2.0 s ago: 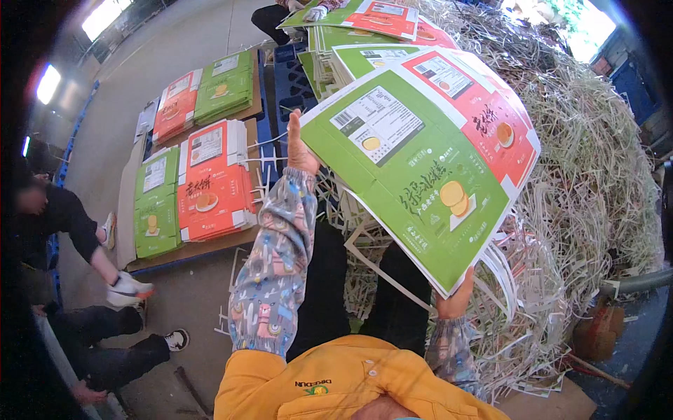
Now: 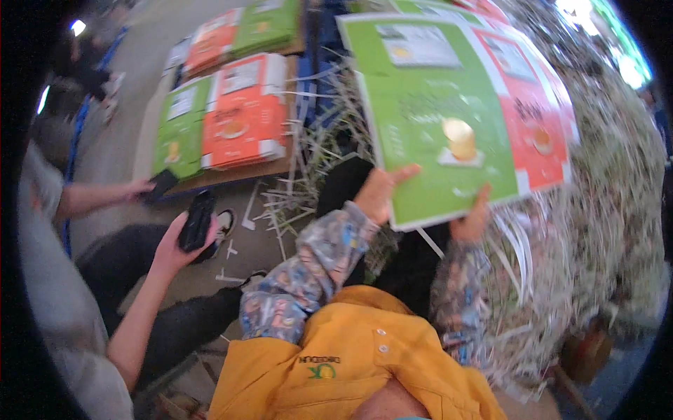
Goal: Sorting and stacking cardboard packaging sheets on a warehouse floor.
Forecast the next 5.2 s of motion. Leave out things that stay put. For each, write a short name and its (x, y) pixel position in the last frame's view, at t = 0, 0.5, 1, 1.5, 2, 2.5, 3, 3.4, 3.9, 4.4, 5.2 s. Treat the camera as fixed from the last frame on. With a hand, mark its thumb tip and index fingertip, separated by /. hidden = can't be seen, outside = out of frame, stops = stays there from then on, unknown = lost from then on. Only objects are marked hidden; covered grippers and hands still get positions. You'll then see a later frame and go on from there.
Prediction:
stack of green and red printed cardboard sheets: (463, 113) (471, 123) (471, 127) (471, 123) (446, 101) (440, 104) (462, 113) (470, 117) (454, 112) (454, 112) (462, 115)
left hand: (416, 168)/(421, 158) (415, 181)/(416, 168) (416, 170)/(416, 162) (415, 167)/(420, 160) (414, 140)/(425, 135) (425, 157)/(433, 149) (432, 160)/(442, 155) (422, 161)/(433, 157) (426, 163)/(439, 156) (431, 166)/(439, 160) (429, 172)/(435, 165)
right hand: (473, 195)/(484, 182) (478, 202)/(464, 193) (491, 206)/(477, 188) (494, 219)/(480, 205) (492, 227)/(482, 225) (486, 219)/(486, 211) (502, 209)/(493, 190) (496, 207)/(486, 184) (500, 206)/(494, 192) (503, 210)/(493, 202) (489, 203)/(489, 200)

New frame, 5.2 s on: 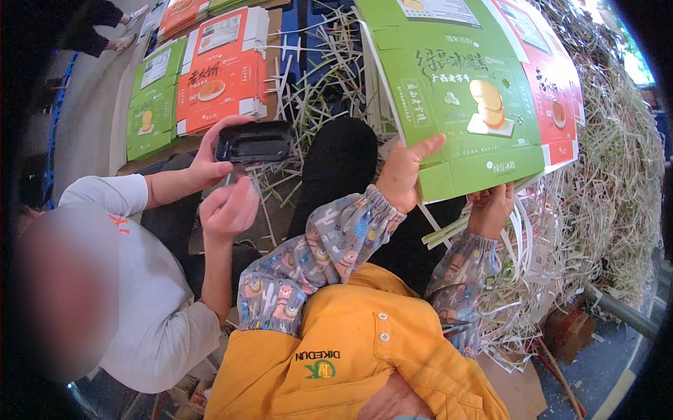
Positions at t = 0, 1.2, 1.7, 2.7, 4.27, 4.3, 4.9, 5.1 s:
left hand: (441, 138)/(446, 129) (431, 146)/(430, 134) (436, 166)/(433, 142) (435, 150)/(435, 134) (441, 162)/(443, 145) (441, 162)/(444, 145) unknown
right hand: (500, 174)/(500, 170) (491, 170)/(483, 166) (490, 169)/(483, 169) (495, 176)/(498, 175) (500, 172)/(494, 171) (500, 172)/(494, 171) (495, 179)/(496, 179) (495, 181)/(497, 180)

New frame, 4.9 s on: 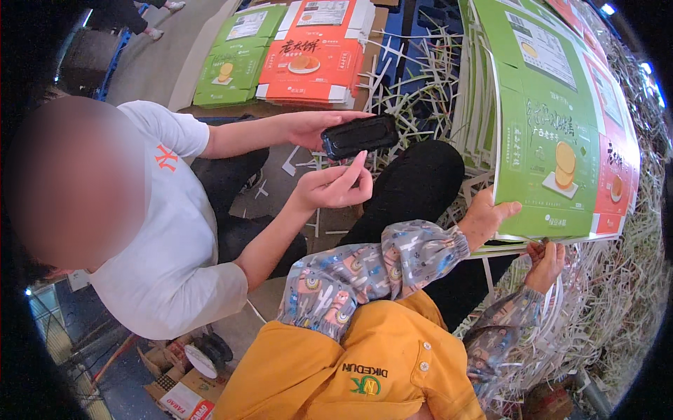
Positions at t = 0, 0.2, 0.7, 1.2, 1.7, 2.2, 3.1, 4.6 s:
stack of green and red printed cardboard sheets: (563, 134) (564, 132) (563, 132) (564, 132) (565, 133) (578, 142) (580, 144) (577, 155)
right hand: (550, 239)/(550, 239) (549, 241)/(550, 241) (542, 258)/(547, 255) (556, 244)/(552, 235) (558, 257)/(551, 250) (556, 261)/(563, 259) (546, 238)/(554, 229) (491, 249)/(499, 248)

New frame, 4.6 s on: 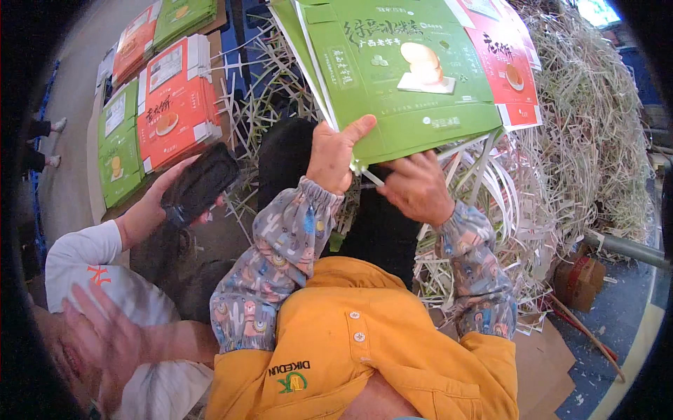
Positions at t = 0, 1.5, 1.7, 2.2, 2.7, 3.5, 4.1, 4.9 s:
stack of green and red printed cardboard sheets: (419, 44) (431, 55) (419, 37) (417, 62) stops
left hand: (369, 118)/(367, 105) (162, 191)/(187, 148) (152, 189)/(173, 166) (369, 172)/(370, 159) (394, 160)/(390, 154) (388, 157)/(386, 153) (320, 159)/(321, 155) (378, 168)/(381, 169)
right hand: (385, 186)/(393, 180) (487, 109)/(481, 103) (483, 109)/(476, 104) stops

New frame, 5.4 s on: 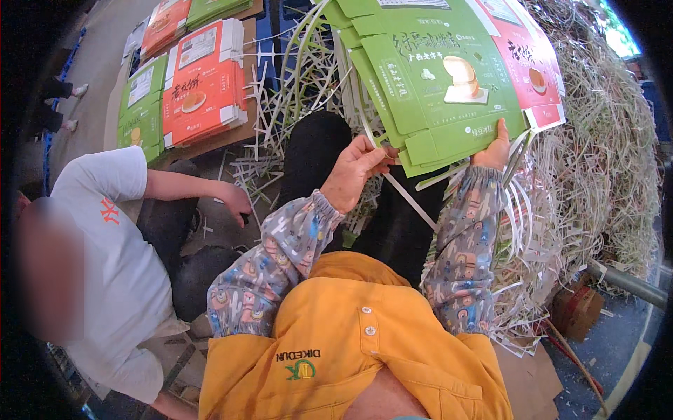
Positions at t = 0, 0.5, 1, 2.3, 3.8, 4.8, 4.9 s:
left hand: (382, 151)/(385, 148) (397, 167)/(392, 148) (387, 170)/(385, 147) (408, 111)/(407, 103) (407, 107)/(403, 93) (341, 43)/(348, 46) (338, 47)/(345, 47)
right hand: (502, 119)/(495, 112) (501, 119)/(493, 110) (499, 121)/(490, 113) (446, 155)/(438, 146) (471, 134)/(468, 127) (474, 141)/(466, 132) (473, 140)/(465, 131)

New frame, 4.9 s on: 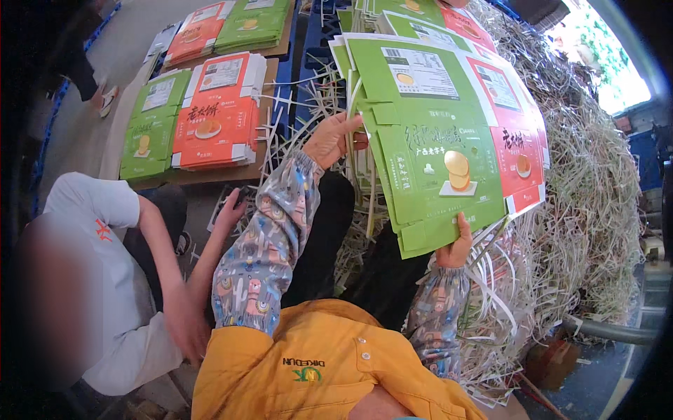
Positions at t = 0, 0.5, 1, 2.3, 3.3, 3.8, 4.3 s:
stack of green and red printed cardboard sheets: (454, 136) (458, 133) (456, 138) (455, 154) stops
left hand: (359, 120)/(364, 120) (368, 138)/(369, 132) (291, 120)/(288, 113) (324, 48)/(314, 50) (323, 54)/(317, 52) (345, 53)/(345, 58) (315, 46)/(316, 36)
right hand: (462, 217)/(455, 207) (474, 217)/(467, 204) (482, 218)/(471, 206) (474, 236)/(467, 227) stops

